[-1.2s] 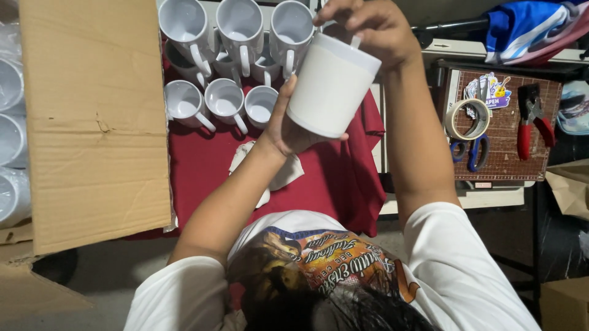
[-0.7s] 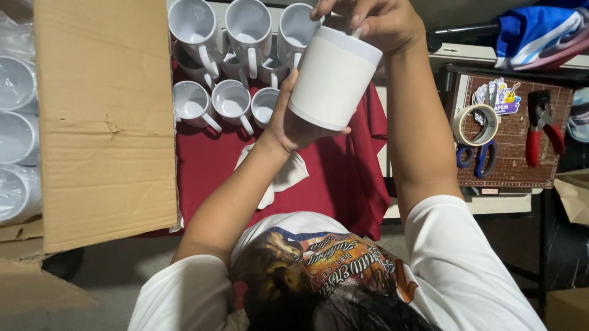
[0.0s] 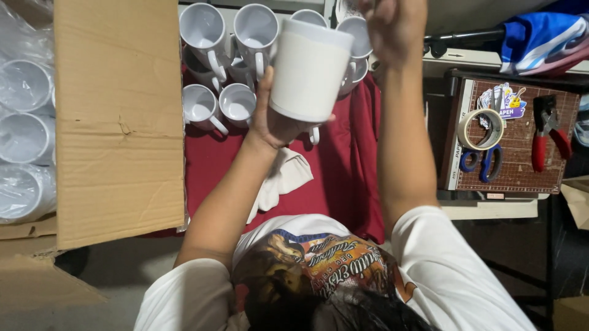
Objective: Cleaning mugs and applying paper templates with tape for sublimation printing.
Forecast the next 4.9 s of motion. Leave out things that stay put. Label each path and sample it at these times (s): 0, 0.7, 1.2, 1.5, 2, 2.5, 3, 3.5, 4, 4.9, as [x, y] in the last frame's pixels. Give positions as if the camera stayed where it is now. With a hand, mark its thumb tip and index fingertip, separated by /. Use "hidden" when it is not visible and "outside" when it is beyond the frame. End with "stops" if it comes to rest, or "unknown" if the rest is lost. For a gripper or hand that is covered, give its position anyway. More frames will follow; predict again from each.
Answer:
white mug wrapped with paper template: [310, 71] [336, 82] [327, 87] [311, 82] [298, 84] [293, 85] [291, 87] [287, 84] [287, 82] [297, 78]
left hand: [266, 67]/[314, 60] [290, 75]/[332, 82] [289, 83]/[291, 79] [310, 100]/[289, 78] [301, 104]/[288, 75] [300, 102]/[283, 72] [301, 104]/[287, 77] [296, 99]/[284, 74] [299, 98]/[282, 71] [308, 95]/[298, 71]

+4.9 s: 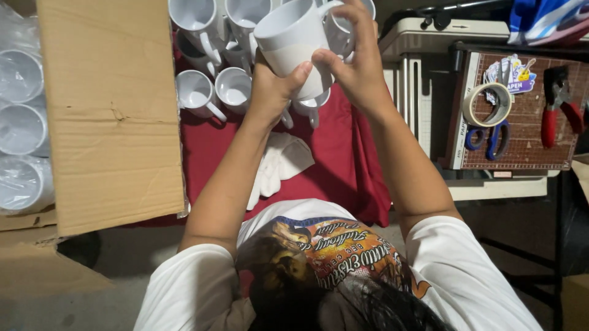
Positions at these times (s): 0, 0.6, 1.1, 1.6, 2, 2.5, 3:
white mug wrapped with paper template: [294, 48] [345, 97] [353, 99] [345, 94] stops
left hand: [307, 66]/[296, 42] [336, 122]/[334, 67] [332, 119]/[339, 79] [330, 114]/[334, 75] [322, 102]/[332, 76] [321, 106]/[320, 70] [319, 106]/[317, 70]
right hand: [313, 58]/[335, 15] [369, 110]/[364, 99] [355, 123]/[353, 123] [339, 119]/[339, 125] [337, 118]/[336, 121] [343, 120]/[342, 122] [350, 115]/[356, 112]

